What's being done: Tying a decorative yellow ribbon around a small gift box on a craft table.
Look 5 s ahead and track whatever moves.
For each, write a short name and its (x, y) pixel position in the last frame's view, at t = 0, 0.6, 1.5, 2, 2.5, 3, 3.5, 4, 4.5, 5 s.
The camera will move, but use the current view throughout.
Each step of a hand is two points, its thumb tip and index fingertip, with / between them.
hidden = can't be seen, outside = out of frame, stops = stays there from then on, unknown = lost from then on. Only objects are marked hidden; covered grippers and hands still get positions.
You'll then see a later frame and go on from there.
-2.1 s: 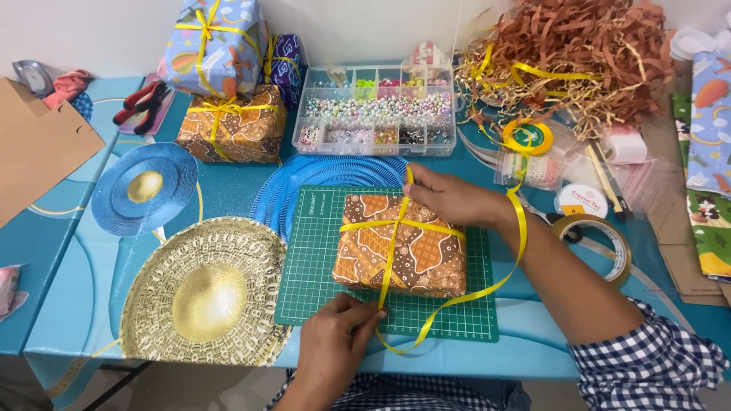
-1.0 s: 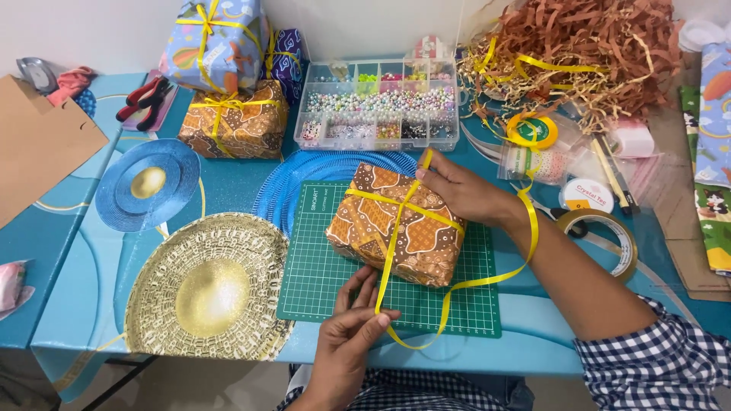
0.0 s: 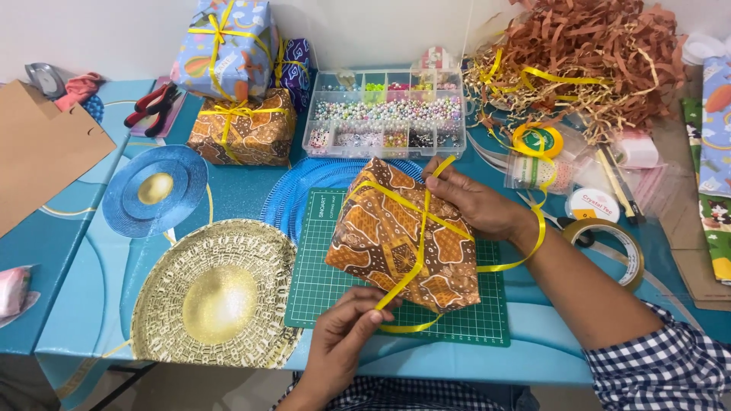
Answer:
brown batik-wrapped gift box: (403, 237) (425, 250) (426, 304) (424, 296) (414, 292) (405, 277) (400, 270) stops
yellow satin ribbon: (425, 213) (456, 223) (435, 278) (420, 281) (409, 276) (400, 259) (395, 252) (393, 251) (394, 257) (394, 258)
left hand: (380, 314)/(393, 315) (347, 269)/(355, 291) (377, 255)/(376, 251) (384, 197)/(382, 199) (388, 201)/(396, 204) (381, 209)/(368, 162) (378, 210)/(364, 171) (380, 212)/(365, 171) (379, 215)/(362, 175) (381, 212)/(364, 178)
right hand: (430, 181)/(426, 186) (452, 178)/(442, 183) (428, 225)/(414, 243) (415, 239)/(405, 242) (405, 236)/(394, 238) (390, 225)/(391, 224) (384, 217)/(391, 217) (387, 216)/(392, 215) (478, 184)/(469, 176) (456, 218)/(463, 226)

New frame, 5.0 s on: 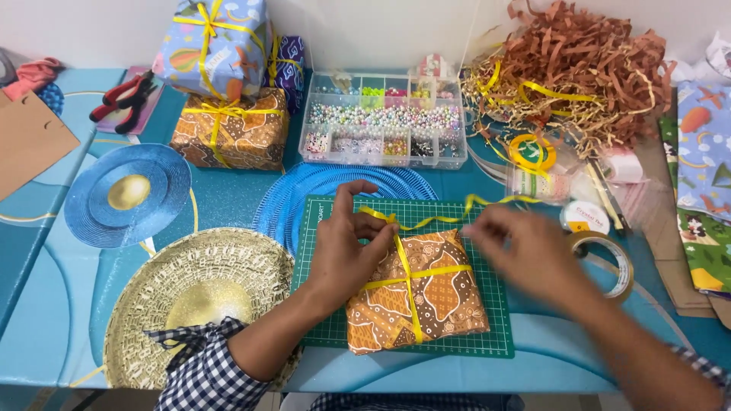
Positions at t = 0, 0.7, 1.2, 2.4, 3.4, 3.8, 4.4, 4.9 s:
brown batik-wrapped gift box: (416, 290) (388, 289) (390, 293) (398, 295) (396, 286) (397, 285) (396, 284) (408, 280)
yellow satin ribbon: (409, 276) (393, 272) (392, 274) (402, 268) (404, 260) (400, 259) (401, 258) (407, 257)
left hand: (395, 228)/(377, 192) (371, 231)/(352, 193) (370, 239)/(357, 200) (396, 264)/(407, 221) (399, 267)/(340, 204) (401, 265)/(397, 255) (401, 259)/(399, 262) (398, 260)/(401, 260)
right hand: (467, 233)/(472, 241) (392, 282)/(401, 260) (394, 266)/(397, 264) (405, 263)/(401, 259) (407, 257)/(403, 248) (403, 254)/(399, 247) (404, 252)/(402, 248) (484, 206)/(471, 198)

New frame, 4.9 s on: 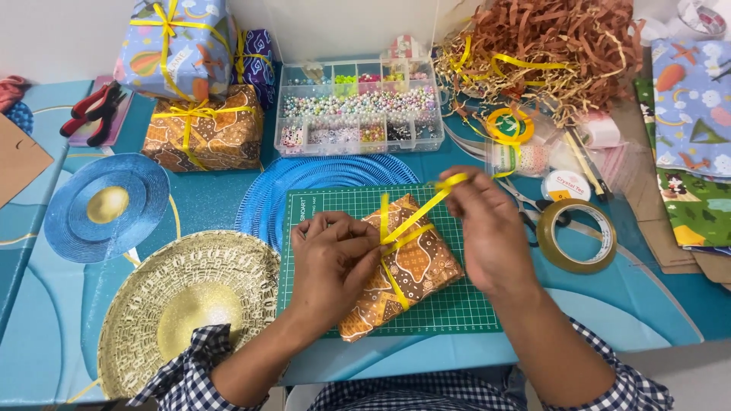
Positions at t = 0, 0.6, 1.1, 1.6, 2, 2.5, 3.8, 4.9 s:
yellow satin ribbon: (387, 243) (384, 252) (382, 252) (383, 252) (383, 252) (387, 259) stops
black-handled scissors: (529, 207) (529, 207) (529, 207) (529, 207) (538, 220) (548, 198) (429, 220) (408, 207)
left hand: (379, 248)/(382, 247) (383, 253)/(385, 252) (379, 254)/(384, 253) (378, 253)/(384, 253) (382, 254)/(387, 244) (386, 257)/(396, 245) (389, 261)/(394, 250) (389, 263)/(398, 248)
right hand: (459, 185)/(445, 178) (548, 218)/(544, 212) (522, 245)/(545, 223) (537, 241)/(556, 222) (549, 239)/(564, 219) (553, 221)/(560, 208) (435, 233)/(472, 210) (428, 202)/(446, 206)

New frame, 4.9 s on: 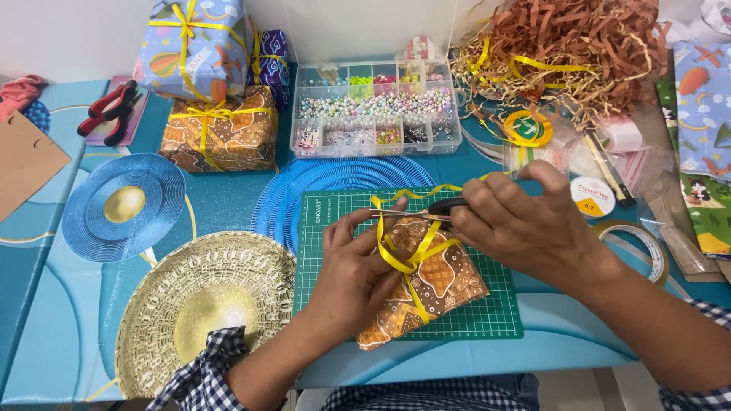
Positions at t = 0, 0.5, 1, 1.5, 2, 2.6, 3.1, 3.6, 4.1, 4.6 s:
brown batik-wrapped gift box: (417, 279) (416, 280) (416, 279) (417, 276) (417, 276) (394, 248) (394, 248) (398, 247) stops
yellow satin ribbon: (409, 267) (409, 266) (409, 264) (413, 261) (411, 260) (387, 240) (387, 235) (400, 229) (402, 234) (403, 228)
black-handled scissors: (434, 213) (436, 205) (447, 199) (550, 199) (533, 214) stops
left hand: (408, 268)/(417, 253) (405, 267)/(414, 260) (406, 268)/(405, 269) (404, 265)/(411, 257) (401, 262)/(410, 254) (380, 232)/(380, 233) (383, 228)/(383, 223) (379, 223)/(382, 216) (401, 244)/(387, 220) (400, 234)/(390, 223)
right hand: (450, 208)/(469, 212) (451, 207)/(477, 206) (470, 196)/(494, 210) (543, 222)/(598, 198) (545, 229)/(560, 193) (448, 234)/(440, 199) (397, 239)/(386, 230) (416, 207)/(404, 203) (408, 205)/(400, 203) (409, 212)/(416, 179)

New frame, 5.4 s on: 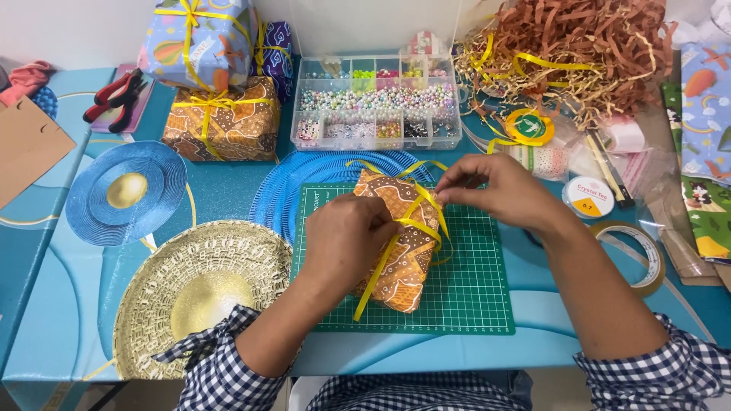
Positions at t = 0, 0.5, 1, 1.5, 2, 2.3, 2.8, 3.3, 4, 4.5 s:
yellow satin ribbon: (407, 220) (402, 219) (401, 216) (398, 223) (385, 236) (386, 240) (383, 228) (384, 226) (385, 217) (396, 220)
left hand: (389, 227)/(383, 227) (388, 229)/(381, 226) (403, 220)/(414, 197) (394, 222)/(399, 217) (379, 229)/(387, 224) (379, 240)/(389, 233) (364, 242)/(372, 238) (356, 216)/(365, 217) (381, 217)/(379, 204) (394, 223)/(392, 208)
right hand: (439, 200)/(434, 191) (407, 200)/(404, 195) (409, 167)/(410, 166) (403, 168)/(400, 168) (387, 168)/(384, 170) (390, 159)/(387, 160) (377, 149)/(376, 150) (373, 151)/(372, 151) (369, 152)/(368, 153) (356, 158)/(358, 162)

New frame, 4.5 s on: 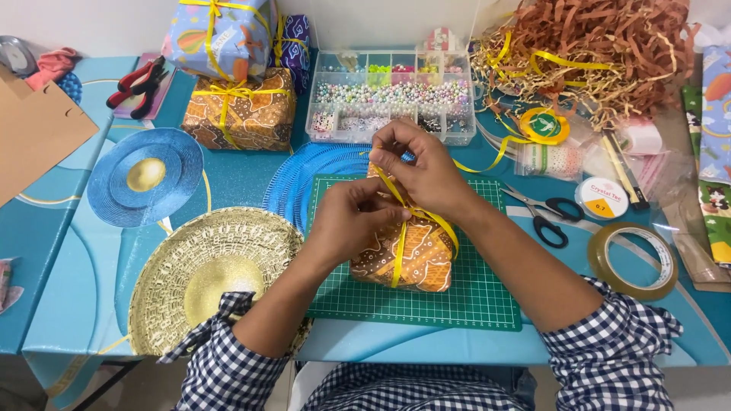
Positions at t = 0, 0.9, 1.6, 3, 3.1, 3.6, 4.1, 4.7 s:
yellow satin ribbon: (408, 211) (407, 206) (403, 205) (399, 199) (398, 199) (396, 201) (403, 218) (392, 203)
left hand: (406, 214)/(404, 199) (400, 210)/(401, 211) (397, 203)/(398, 203) (393, 205)/(389, 208) (392, 205)/(388, 208) (395, 204)/(390, 211) (399, 209)/(399, 209) (392, 207)/(395, 204)
right hand: (371, 149)/(373, 153) (443, 196)/(437, 193) (413, 200)/(418, 199) (414, 198)/(408, 191) (412, 196)/(405, 192) (407, 227)/(403, 219) (411, 239)/(411, 231) (393, 215)/(389, 217)

